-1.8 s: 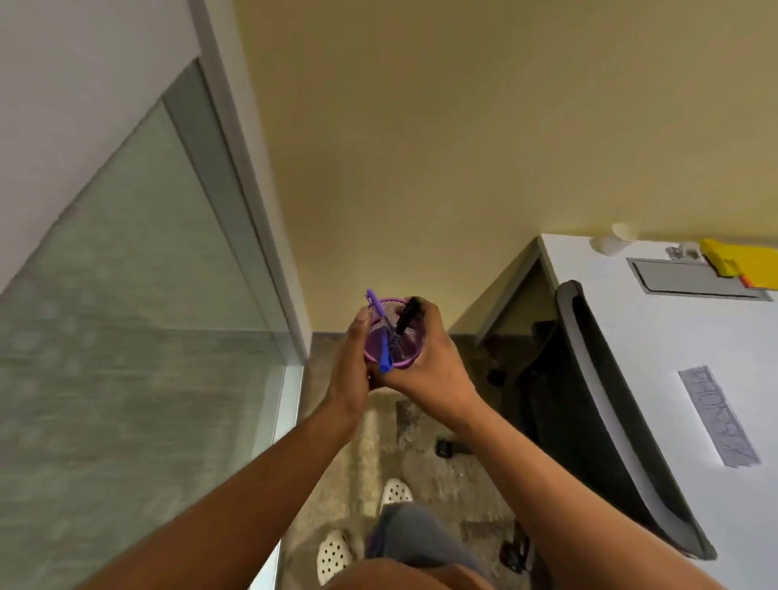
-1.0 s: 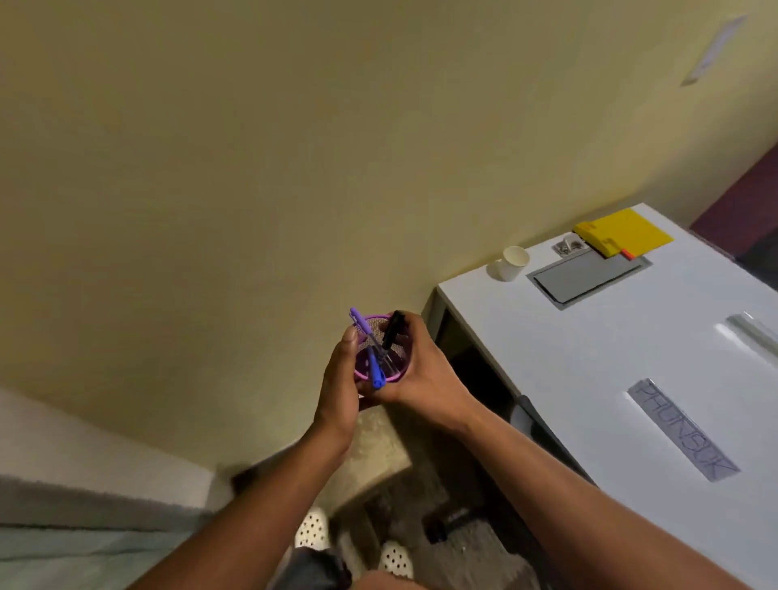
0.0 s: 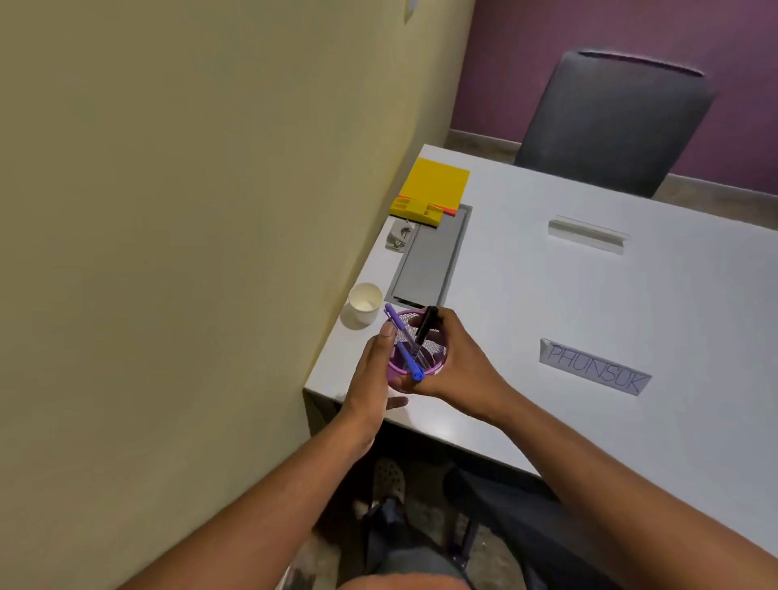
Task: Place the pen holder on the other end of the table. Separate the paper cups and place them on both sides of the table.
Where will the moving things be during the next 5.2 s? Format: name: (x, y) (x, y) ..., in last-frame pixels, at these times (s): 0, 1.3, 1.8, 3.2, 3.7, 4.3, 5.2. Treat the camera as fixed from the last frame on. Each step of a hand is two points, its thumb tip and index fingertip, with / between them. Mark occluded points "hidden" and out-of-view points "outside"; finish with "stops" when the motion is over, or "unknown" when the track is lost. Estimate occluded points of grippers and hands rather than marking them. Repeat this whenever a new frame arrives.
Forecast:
purple mesh pen holder: (416, 346) (377, 257) (380, 255) (379, 263) stops
white paper cup: (365, 300) (365, 300) (365, 300) (395, 329) (564, 516) outside outside
white paper cup: (365, 307) (365, 307) (365, 307) (395, 338) (549, 523) outside outside
left hand: (386, 327)/(401, 328) (391, 385)/(393, 355) (390, 386)/(393, 355) (416, 373)/(372, 316) (608, 579)/(556, 462) outside outside
right hand: (392, 379)/(416, 315) (368, 273)/(384, 239) (369, 271)/(393, 232) (381, 355)/(396, 305) (519, 567)/(561, 471) outside outside

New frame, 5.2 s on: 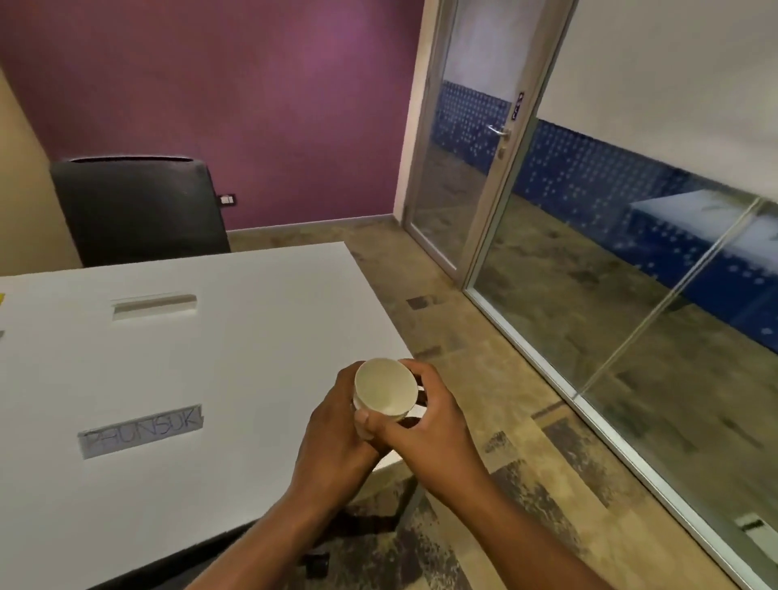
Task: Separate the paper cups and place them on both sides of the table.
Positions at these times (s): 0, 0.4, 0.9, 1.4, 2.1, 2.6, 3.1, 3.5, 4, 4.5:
white paper cup: (385, 388) (261, 352) (231, 330) (225, 378) (221, 385) stops
white paper cup: (381, 401) (249, 370) (223, 407) (248, 396) (248, 395) (249, 403) (321, 393) (474, 375) (624, 339) (627, 305)
left hand: (412, 419)/(387, 366) (283, 382)/(253, 347) (253, 406)/(207, 389) (278, 392)/(230, 376) (275, 391)/(225, 378) (279, 399)/(227, 386) (347, 399)/(300, 371) (488, 383)/(471, 357) (626, 365)/(629, 326) (625, 325)/(619, 303)
right hand: (359, 416)/(394, 361) (234, 377)/(255, 329) (225, 341)/(226, 313) (229, 388)/(220, 363) (224, 394)/(216, 369) (256, 400)/(251, 360) (339, 396)/(324, 364) (468, 395)/(461, 348) (618, 352)/(613, 324) (623, 311)/(624, 292)

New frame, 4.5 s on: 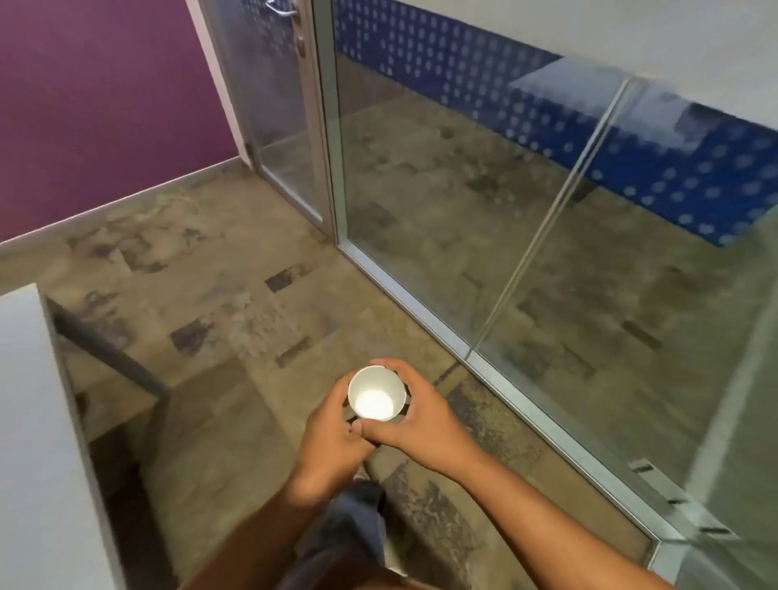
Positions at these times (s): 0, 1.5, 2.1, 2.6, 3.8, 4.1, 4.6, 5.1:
white paper cup: (377, 394) (82, 119) outside outside outside outside outside outside
left hand: (380, 432)/(373, 381) (107, 131)/(74, 118) outside outside outside outside outside outside
right hand: (357, 426)/(372, 366) (72, 122)/(63, 108) outside outside outside outside outside outside

